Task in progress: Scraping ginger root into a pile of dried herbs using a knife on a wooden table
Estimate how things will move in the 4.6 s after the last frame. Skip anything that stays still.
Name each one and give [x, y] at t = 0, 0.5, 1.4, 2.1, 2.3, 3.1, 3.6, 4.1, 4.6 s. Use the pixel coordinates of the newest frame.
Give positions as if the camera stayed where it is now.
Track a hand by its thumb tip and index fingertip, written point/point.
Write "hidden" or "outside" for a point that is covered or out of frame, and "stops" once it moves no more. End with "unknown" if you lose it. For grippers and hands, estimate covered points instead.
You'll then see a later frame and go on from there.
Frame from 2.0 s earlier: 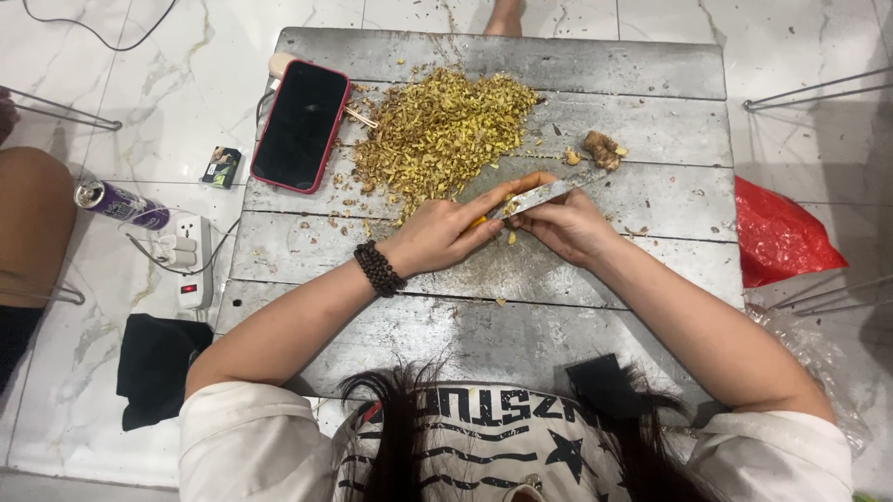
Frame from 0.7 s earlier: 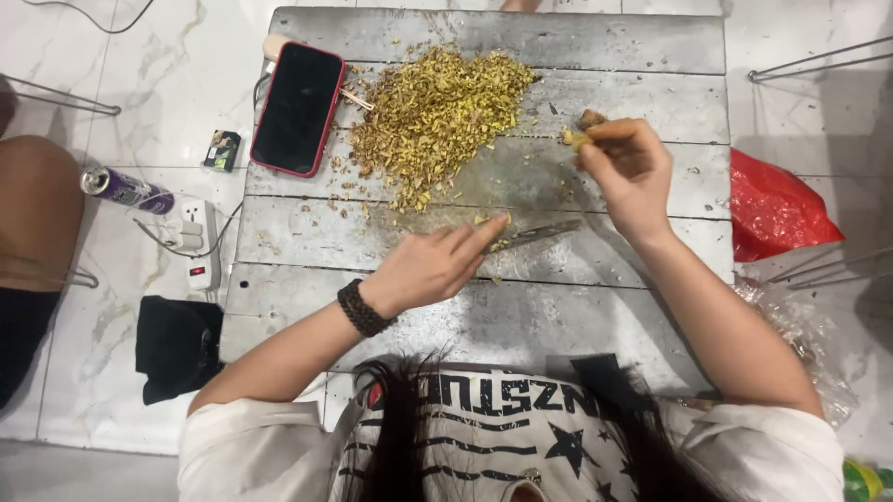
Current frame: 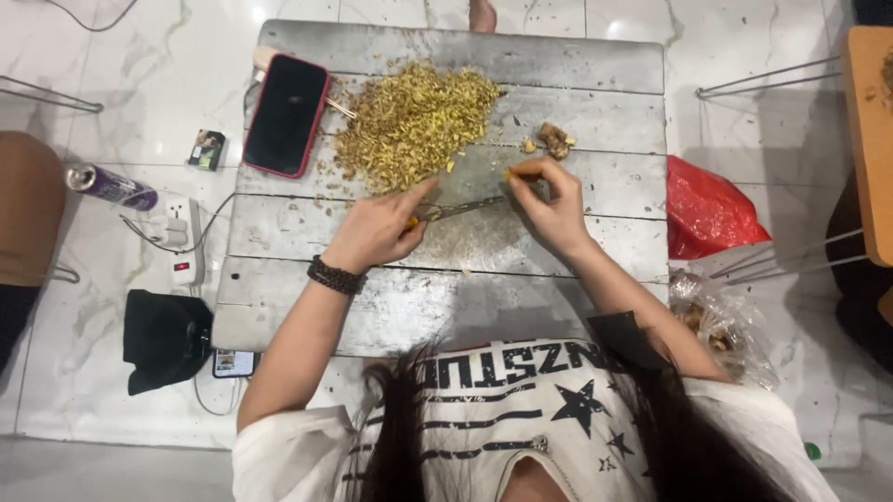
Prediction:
yellow-handled knife: [441, 212] [433, 188] [435, 192] [436, 166] [442, 170] [466, 197] stops
small peeled ginger piece: [511, 174] [502, 195] [489, 201] [481, 196] stops
left hand: [422, 229]/[433, 180] [417, 209]/[416, 160] [421, 218]/[422, 172] [414, 207]/[433, 168] [425, 212]/[446, 176] [439, 231]/[465, 202] stops
right hand: [508, 181]/[511, 173] [501, 192]/[500, 189] [491, 206]/[489, 202] [488, 206]/[485, 204] stops

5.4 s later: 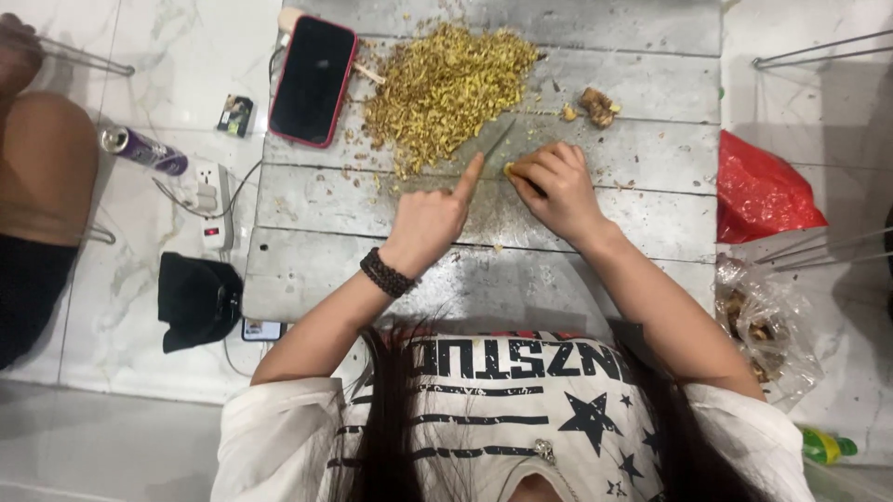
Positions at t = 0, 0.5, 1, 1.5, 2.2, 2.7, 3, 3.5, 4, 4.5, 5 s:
yellow-handled knife: [484, 155] [498, 164] [508, 165] [498, 169] [503, 164] [505, 164] [506, 163] [504, 160] [503, 156] [495, 168] [504, 164]
left hand: [460, 207]/[480, 166] [466, 215]/[492, 172] [469, 208]/[498, 169] [465, 216]/[491, 174] [470, 210]/[497, 172] [475, 209]/[500, 170] [474, 205]/[501, 168] [466, 215]/[494, 169] [466, 205]/[498, 161] [448, 211]/[487, 170] [455, 216]/[492, 176]

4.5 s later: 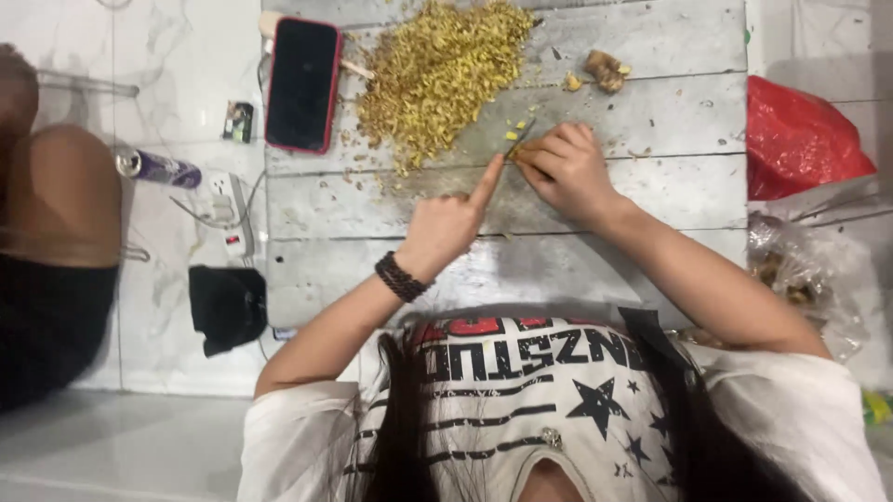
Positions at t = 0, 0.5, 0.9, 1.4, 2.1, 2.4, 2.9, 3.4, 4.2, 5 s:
yellow-handled knife: [505, 155] [514, 148] [507, 152] [516, 152] [510, 169] [504, 176] [514, 164] [518, 159] [509, 165] [516, 168]
left hand: [469, 208]/[498, 159] [477, 212]/[505, 164] [491, 208]/[507, 159] [494, 206]/[513, 157] [486, 226]/[505, 175] [489, 234]/[502, 181] [497, 225]/[514, 170] [498, 215]/[513, 165] [501, 221]/[509, 170] [498, 225]/[511, 173]

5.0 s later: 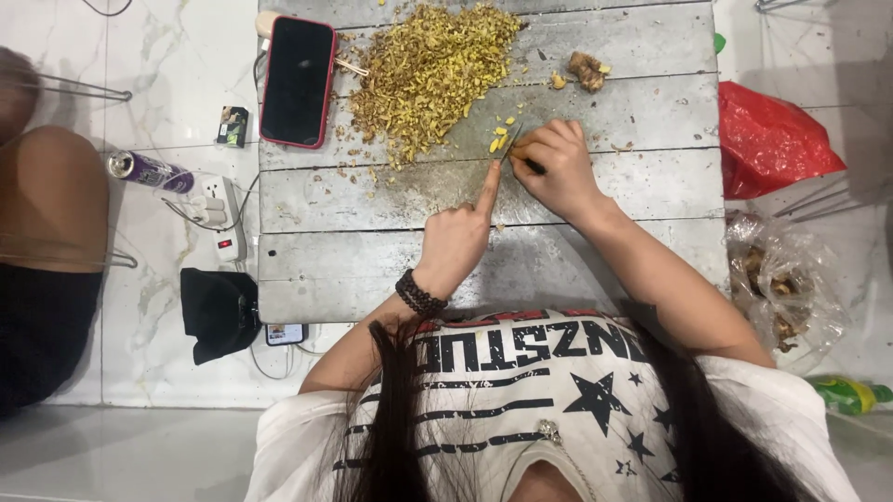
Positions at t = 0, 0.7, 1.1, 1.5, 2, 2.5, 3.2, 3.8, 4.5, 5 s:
yellow-handled knife: [500, 160] [499, 161] [476, 171] [484, 188] [456, 180] [475, 143] [472, 149] [479, 176] [460, 175] [475, 201]
left hand: [475, 215]/[494, 165] [479, 218]/[497, 166] [477, 206]/[477, 165] [473, 202]/[473, 164] [448, 200]/[442, 170] [469, 171]/[467, 139] [475, 177]/[472, 153] [477, 199]/[476, 170] [460, 218]/[455, 176] [474, 237]/[471, 194]
right hand: [513, 156]/[512, 155] [513, 154]/[513, 153] [518, 147]/[516, 142] [525, 153]/[514, 148] [520, 152]/[519, 134] [515, 148]/[509, 148] stops

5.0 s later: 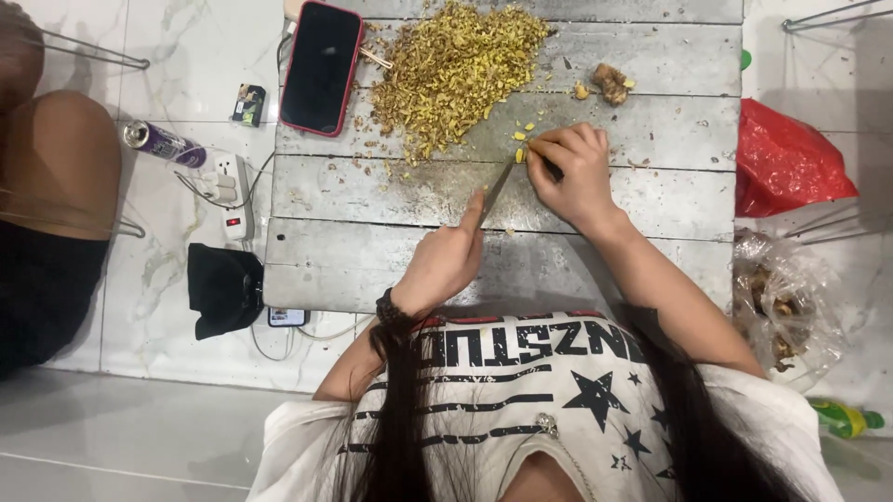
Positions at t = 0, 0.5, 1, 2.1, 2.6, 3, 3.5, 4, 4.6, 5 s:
yellow-handled knife: [487, 204] [473, 197] [501, 164] [512, 157] [518, 155] [522, 155] [513, 173] [520, 157] stops
left hand: [483, 239]/[483, 195] [468, 234]/[467, 193] [488, 209]/[492, 162] [488, 218]/[510, 161] [490, 214]/[513, 162] [499, 214]/[520, 165] [490, 230]/[510, 177] [494, 221]/[517, 164] [496, 212]/[518, 160] [491, 219]/[509, 165]

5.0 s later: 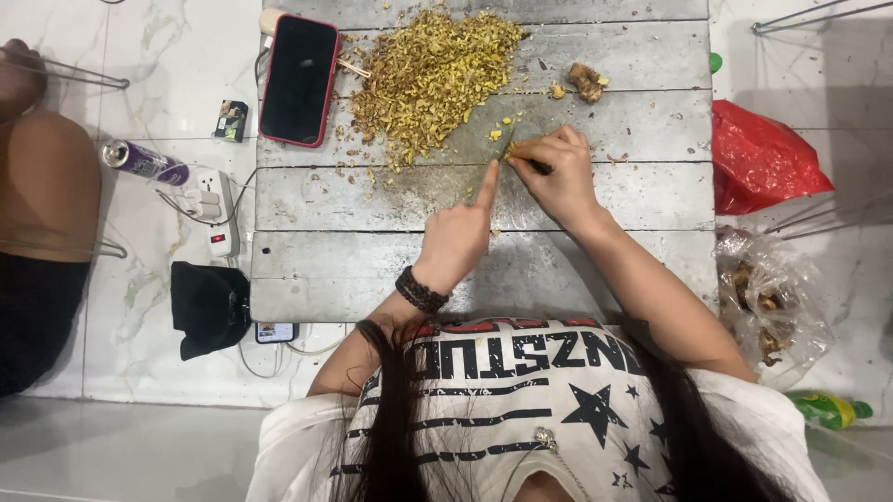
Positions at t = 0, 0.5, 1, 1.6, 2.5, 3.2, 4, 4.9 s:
yellow-handled knife: [498, 159] [504, 156] [502, 179] [503, 157] [503, 168] [505, 157] [505, 159] [509, 152]
left hand: [475, 221]/[490, 167] [480, 215]/[500, 164] [479, 242]/[498, 184] [487, 213]/[501, 162] [482, 225]/[501, 173] [483, 216]/[503, 165] stops

